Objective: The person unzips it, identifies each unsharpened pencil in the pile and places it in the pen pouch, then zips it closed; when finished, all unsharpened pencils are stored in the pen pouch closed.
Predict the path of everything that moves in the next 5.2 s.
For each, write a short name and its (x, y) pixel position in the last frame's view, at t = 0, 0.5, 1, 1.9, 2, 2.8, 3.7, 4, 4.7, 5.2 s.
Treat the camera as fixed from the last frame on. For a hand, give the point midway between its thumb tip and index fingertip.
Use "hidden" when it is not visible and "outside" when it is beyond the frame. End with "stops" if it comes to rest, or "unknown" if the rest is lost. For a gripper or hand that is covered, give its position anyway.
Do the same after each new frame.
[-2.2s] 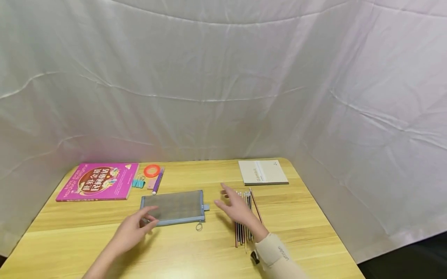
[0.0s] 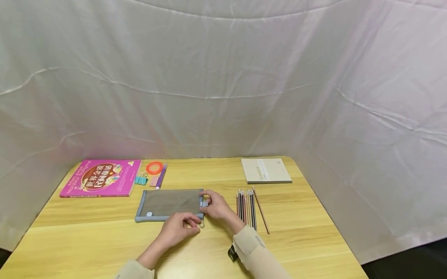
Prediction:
left hand: (202, 226) (204, 224) (208, 225) (211, 226) (210, 226) (205, 224) (183, 225) (169, 226) (135, 227) (128, 228)

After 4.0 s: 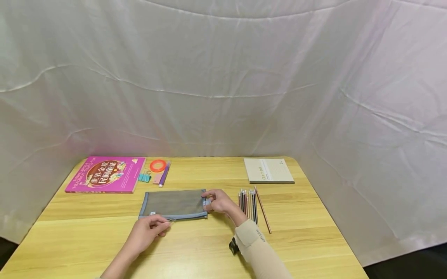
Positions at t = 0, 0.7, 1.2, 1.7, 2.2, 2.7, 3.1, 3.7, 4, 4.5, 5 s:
gray mesh pen pouch with blue trim: (174, 205) (174, 205) (174, 204) (175, 205) (174, 205) (175, 204) (175, 204) (176, 206) (176, 211) (181, 214) (182, 214)
left hand: (171, 224) (138, 223) (131, 225) (131, 224) (134, 220) (161, 213) (162, 213) (166, 215) (172, 220) (180, 222) (185, 221)
right hand: (204, 203) (204, 203) (203, 203) (204, 203) (204, 203) (203, 202) (204, 203) (204, 199) (208, 195) (232, 187) (270, 193)

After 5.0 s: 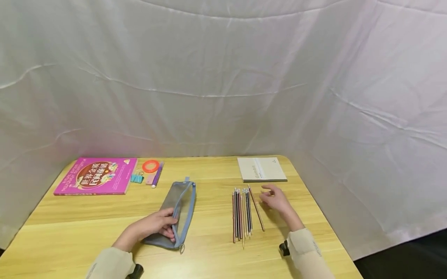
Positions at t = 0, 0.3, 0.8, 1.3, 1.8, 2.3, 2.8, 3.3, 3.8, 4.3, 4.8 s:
red striped unsharpened pencil: (256, 208) (256, 208) (256, 203) (256, 204) (257, 203) (262, 203) (264, 204) (256, 201) (232, 204) (216, 201) (203, 197)
left hand: (178, 221) (181, 216) stops
right hand: (263, 191) (265, 196) (259, 200) (257, 202) (259, 201) (262, 200) (262, 199) (257, 193) (237, 190) (221, 189) (208, 186)

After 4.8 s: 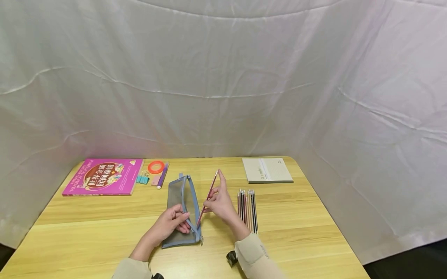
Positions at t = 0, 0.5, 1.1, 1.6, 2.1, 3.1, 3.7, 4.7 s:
red striped unsharpened pencil: (207, 198) (202, 201) (195, 202) (192, 204) (192, 205) (192, 209) hidden hidden
right hand: (213, 187) (205, 191) (196, 195) (193, 199) (193, 199) (198, 201) (253, 192) (248, 205)

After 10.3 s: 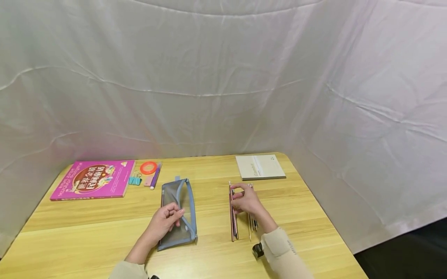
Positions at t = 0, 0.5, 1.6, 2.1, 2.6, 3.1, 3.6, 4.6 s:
red striped unsharpened pencil: (232, 208) (213, 207) (192, 205) (189, 208) (188, 208) (187, 208) (189, 209) (185, 210)
right hand: (232, 196) (214, 196) (193, 197) (189, 200) (189, 200) (188, 201) (190, 203) (235, 199)

